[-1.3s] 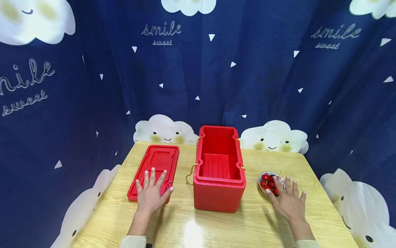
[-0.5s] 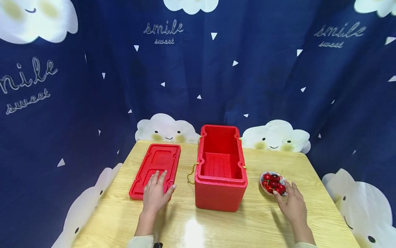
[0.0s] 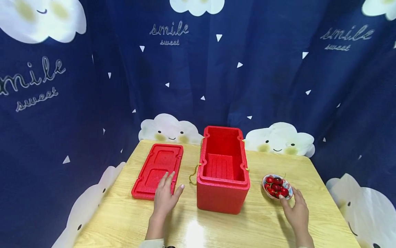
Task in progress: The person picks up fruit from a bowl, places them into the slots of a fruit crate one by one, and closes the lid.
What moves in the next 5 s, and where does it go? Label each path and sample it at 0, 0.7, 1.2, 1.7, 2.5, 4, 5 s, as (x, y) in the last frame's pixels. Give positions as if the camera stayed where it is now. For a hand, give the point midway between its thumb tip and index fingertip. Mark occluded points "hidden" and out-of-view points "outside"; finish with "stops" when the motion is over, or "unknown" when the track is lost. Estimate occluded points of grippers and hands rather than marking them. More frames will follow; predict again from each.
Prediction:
dark red cherry: (278, 181) (278, 181) (278, 181) (278, 181) (278, 181) (281, 180) (275, 167)
left hand: (181, 179) (196, 179) (201, 178) (204, 174) (208, 172) stops
right hand: (288, 192) (289, 191) (289, 188) (288, 185) (284, 179) (283, 179) (277, 167)

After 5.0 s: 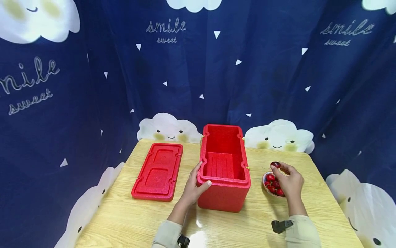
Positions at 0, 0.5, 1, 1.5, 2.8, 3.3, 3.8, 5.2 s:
dark red cherry: (275, 165) (276, 158) (266, 151) (260, 143) (236, 138) (229, 140) (219, 142) (225, 164)
right hand: (278, 165) (277, 157) (268, 151) (262, 143) (238, 137) (231, 139) (224, 142) (226, 140)

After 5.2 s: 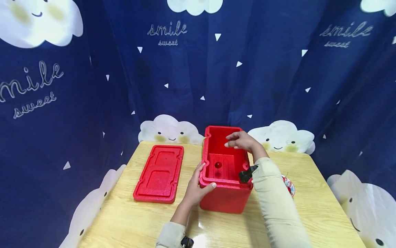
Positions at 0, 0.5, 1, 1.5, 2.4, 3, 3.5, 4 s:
right hand: (227, 142) (238, 145) (246, 151) (254, 156) (277, 168) (280, 176) (278, 178) (276, 177)

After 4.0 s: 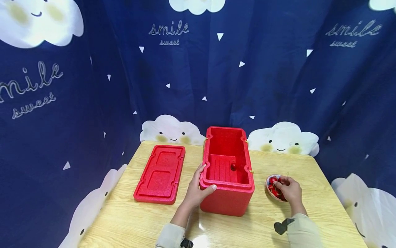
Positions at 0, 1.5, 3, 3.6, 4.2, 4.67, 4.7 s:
bright red cherry: (273, 181) (279, 180) (273, 181) (274, 181) (277, 177) (276, 171) (276, 170)
right hand: (278, 180) (281, 179) (276, 182) (277, 182) (279, 179) (278, 172) (278, 171)

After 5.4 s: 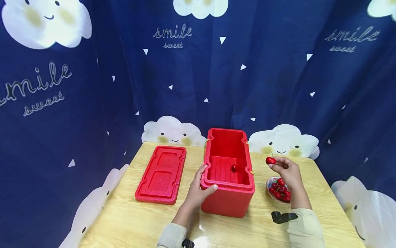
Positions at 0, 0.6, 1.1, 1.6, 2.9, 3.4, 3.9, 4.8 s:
bright red cherry: (270, 161) (263, 151) (254, 145) (248, 144) (230, 146) (225, 150) (220, 165) hidden
right hand: (273, 161) (265, 151) (256, 146) (249, 146) (233, 146) (228, 151) (228, 146) (243, 146)

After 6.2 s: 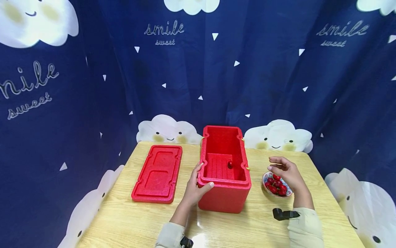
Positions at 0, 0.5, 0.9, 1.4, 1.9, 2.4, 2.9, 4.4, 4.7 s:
bright red cherry: (276, 177) (276, 177) (276, 177) (276, 177) (276, 177) (276, 175) (276, 175) (284, 167) (282, 161)
right hand: (270, 163) (278, 173) (283, 178) (283, 178) (282, 175) (280, 176) (277, 176) (285, 166) (283, 161)

